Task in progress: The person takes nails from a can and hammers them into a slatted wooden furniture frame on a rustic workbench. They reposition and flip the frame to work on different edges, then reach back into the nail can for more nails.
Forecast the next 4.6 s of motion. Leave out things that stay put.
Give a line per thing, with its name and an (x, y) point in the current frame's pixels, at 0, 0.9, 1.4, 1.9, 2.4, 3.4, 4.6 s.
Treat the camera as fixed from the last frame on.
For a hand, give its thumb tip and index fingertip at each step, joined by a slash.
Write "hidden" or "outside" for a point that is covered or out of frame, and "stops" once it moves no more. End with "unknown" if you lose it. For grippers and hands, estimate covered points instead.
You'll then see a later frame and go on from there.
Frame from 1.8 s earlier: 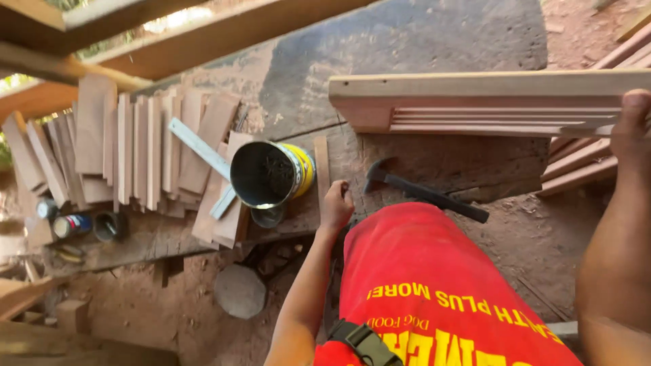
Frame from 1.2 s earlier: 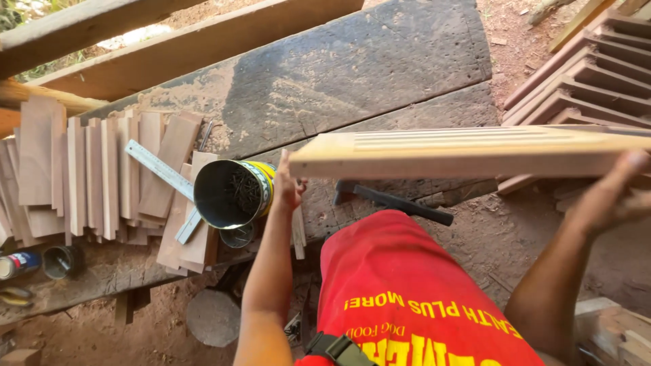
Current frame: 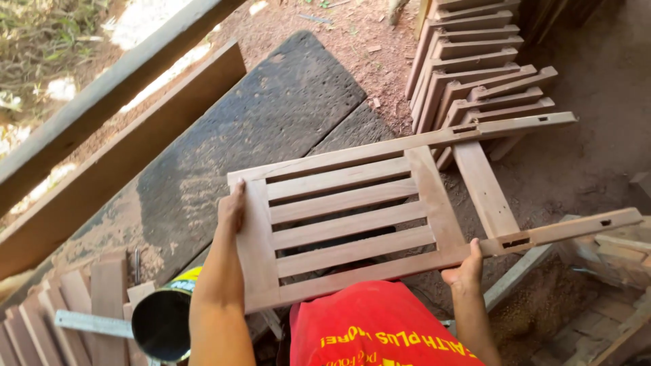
slatted wooden chair-back frame: (392, 208) (343, 183) (367, 175) (389, 155) (371, 161) (371, 162) (367, 170)
black-handled claw hammer: (339, 256) (339, 256) (339, 256) (339, 256) (339, 256) (361, 241) (436, 236)
large metal nail: hidden hidden hidden hidden (336, 101) (327, 111) (325, 124)
left hand: (241, 183)/(238, 202) (83, 248)/(65, 235) (145, 231)/(149, 236) (147, 260)/(137, 257) (327, 118)/(330, 99) (319, 118)/(323, 110) (318, 126)/(320, 124)
right hand: (481, 236)/(463, 236) (404, 180)/(392, 178) (558, 178)/(535, 167) (439, 109)/(440, 116) (416, 158)/(420, 146) (387, 256)/(392, 250) (424, 264)/(430, 260)

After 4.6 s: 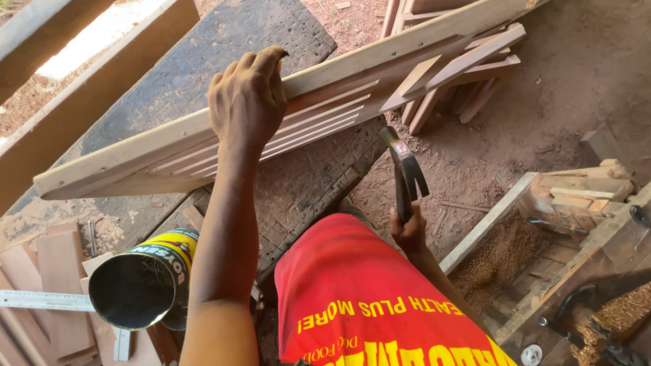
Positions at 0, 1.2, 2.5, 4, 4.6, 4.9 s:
slatted wooden chair-back frame: (331, 105) (331, 104) (328, 99) (335, 91) (341, 88) (341, 90)
black-handled claw hammer: (404, 183) (377, 187) (401, 176) outside (580, 111) (561, 105)
large metal nail: (282, 54) (258, 37) (380, 37) (379, 27) (405, 26) (405, 27)
left hand: (273, 55)/(276, 55) (256, 47)/(257, 30) (377, 49)/(379, 51) (379, 42)/(381, 41) (407, 42)/(403, 43) (406, 40)/(403, 42)
right hand: (394, 211)/(399, 208) (379, 217)/(385, 210) (400, 210)/(397, 209) (619, 134)/(625, 106) (539, 169)/(541, 161) (526, 158)/(533, 147)

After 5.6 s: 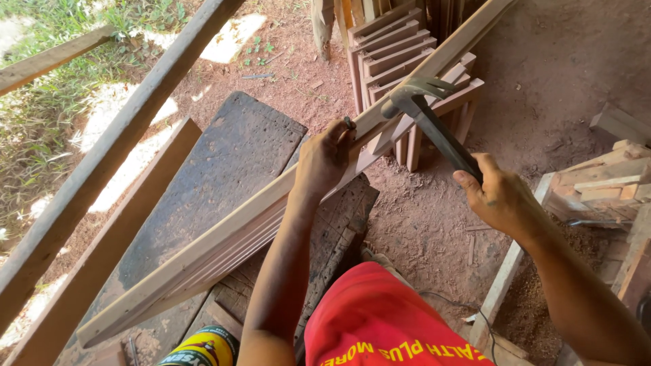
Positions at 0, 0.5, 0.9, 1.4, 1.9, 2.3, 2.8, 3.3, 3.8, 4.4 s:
slatted wooden chair-back frame: (310, 183) (310, 183) (311, 181) (310, 185) (310, 184) (313, 184) (320, 185) (334, 185) (330, 204) (286, 207)
black-handled claw hammer: (442, 137) (442, 137) (439, 135) (424, 138) (539, 100) (430, 137) (440, 128) (440, 136) (436, 133) (298, 208)
large metal nail: (348, 123) (348, 122) (354, 122) (350, 127) (349, 124) (354, 127) (360, 128) (361, 133) (165, 201) (111, 290)
left hand: (352, 134)/(352, 133) (351, 133)/(351, 134) (354, 133)/(350, 135) (354, 134)/(350, 139) (351, 133)/(347, 133) (355, 135)/(352, 136) (359, 138)/(357, 136) (360, 140)/(363, 139) (195, 200)/(197, 196) (123, 295)/(125, 289)
right hand: (461, 176)/(471, 161) (461, 177)/(470, 162) (461, 177)/(468, 159) (476, 175)/(480, 169) (535, 168)/(536, 156) (469, 175)/(473, 155) (480, 168)/(483, 154) (473, 166)/(480, 155) (469, 164)/(480, 149) (335, 230)/(344, 216)

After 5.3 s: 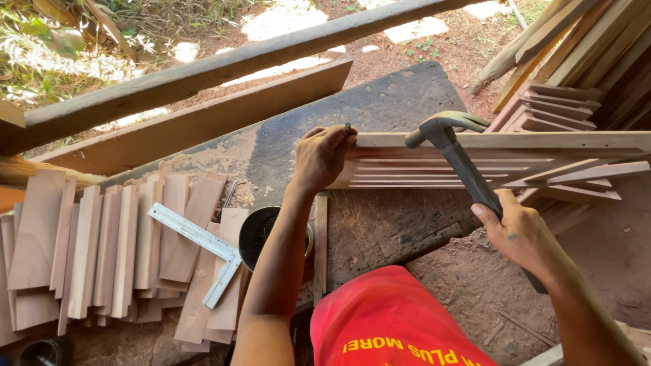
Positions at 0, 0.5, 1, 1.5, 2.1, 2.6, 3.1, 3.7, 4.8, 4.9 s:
slatted wooden chair-back frame: (514, 161) (513, 160) (506, 159) (502, 158) (501, 159) (498, 158) (500, 157) (496, 161) (469, 157) (492, 158)
black-handled claw hammer: (473, 185) (454, 164) (433, 155) (430, 155) (443, 164) (454, 165) (456, 165) (421, 137) (533, 66) (398, 135)
large metal nail: (348, 128) (354, 134) (354, 135) (356, 135) (326, 121) (317, 127) (318, 124) (324, 129) stops
left hand: (353, 134)/(354, 132) (354, 137)/(357, 138) (354, 137)/(357, 136) (355, 137)/(357, 136) (339, 128)/(338, 128) (324, 134)/(325, 132) (327, 131)/(328, 128) (326, 136)/(328, 132) stops
right hand: (482, 209)/(486, 206) (477, 200)/(478, 184) (475, 189)/(488, 175) (468, 187)/(477, 171) (469, 197)/(482, 191) (473, 197)/(487, 198) (477, 199)/(489, 194) (446, 179)/(454, 161) (495, 138)/(504, 127) (441, 166)/(454, 159)

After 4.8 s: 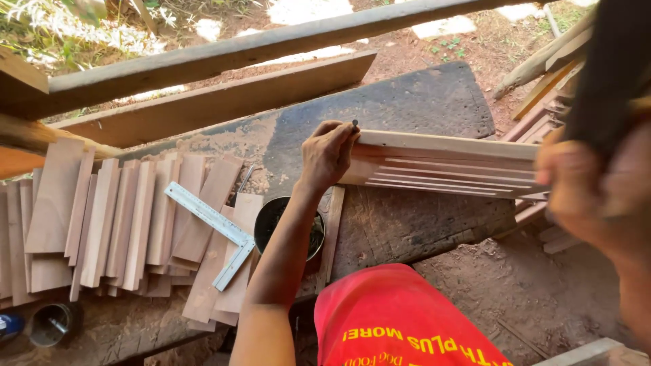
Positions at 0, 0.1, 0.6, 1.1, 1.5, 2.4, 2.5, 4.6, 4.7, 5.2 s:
slatted wooden chair-back frame: (503, 168) (528, 171) (535, 178) (515, 174) (503, 177) (482, 172) (490, 173) (594, 286) (607, 288) outside
black-handled claw hammer: (605, 81) (436, 139) (434, 150) (420, 245) (403, 256) (403, 256) (403, 256) hidden hidden hidden
large metal nail: (355, 125) (356, 126) (358, 130) (298, 107) (286, 108) hidden hidden hidden hidden hidden
left hand: (355, 131)/(357, 127) (355, 131)/(355, 132) (358, 132)/(358, 131) (308, 114)/(316, 112) (297, 116)/(303, 114) (314, 212)/(296, 200) (338, 189)/(307, 167) outside/(640, 243) outside outside
right hand: (544, 152)/(556, 141) (477, 175)/(492, 168) (473, 175)/(488, 167) (424, 260)/(430, 256) (417, 230)/(419, 221) (526, 133)/(528, 146) (523, 137)/(524, 147) (563, 296)/(572, 295) (584, 309)/(591, 306) outside

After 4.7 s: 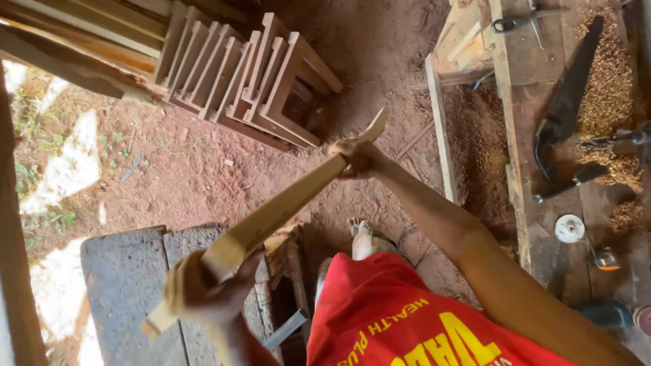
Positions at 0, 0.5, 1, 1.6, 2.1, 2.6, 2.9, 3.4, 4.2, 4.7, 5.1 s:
slatted wooden chair-back frame: (285, 208) (287, 113) (275, 66) (284, 14) (302, 3) (304, 15) (310, 14) (320, 12) (321, 15) (322, 21) (336, 36)
left hand: (251, 243)/(211, 259) (291, 77)/(260, 68) (156, 83)/(156, 77) (197, 17)/(209, 40) (221, 46)/(216, 53) (217, 54)/(200, 74) (224, 50)/(221, 62) (244, 20)/(244, 37) (254, 22)/(244, 35) (255, 29)/(246, 40) (265, 33)/(262, 45)
right hand: (330, 172)/(331, 156) (362, 45)/(348, 30) outside outside outside outside outside (374, 12)/outside (379, 10)/outside (378, 21)/(385, 8) (392, 44)/(400, 42)

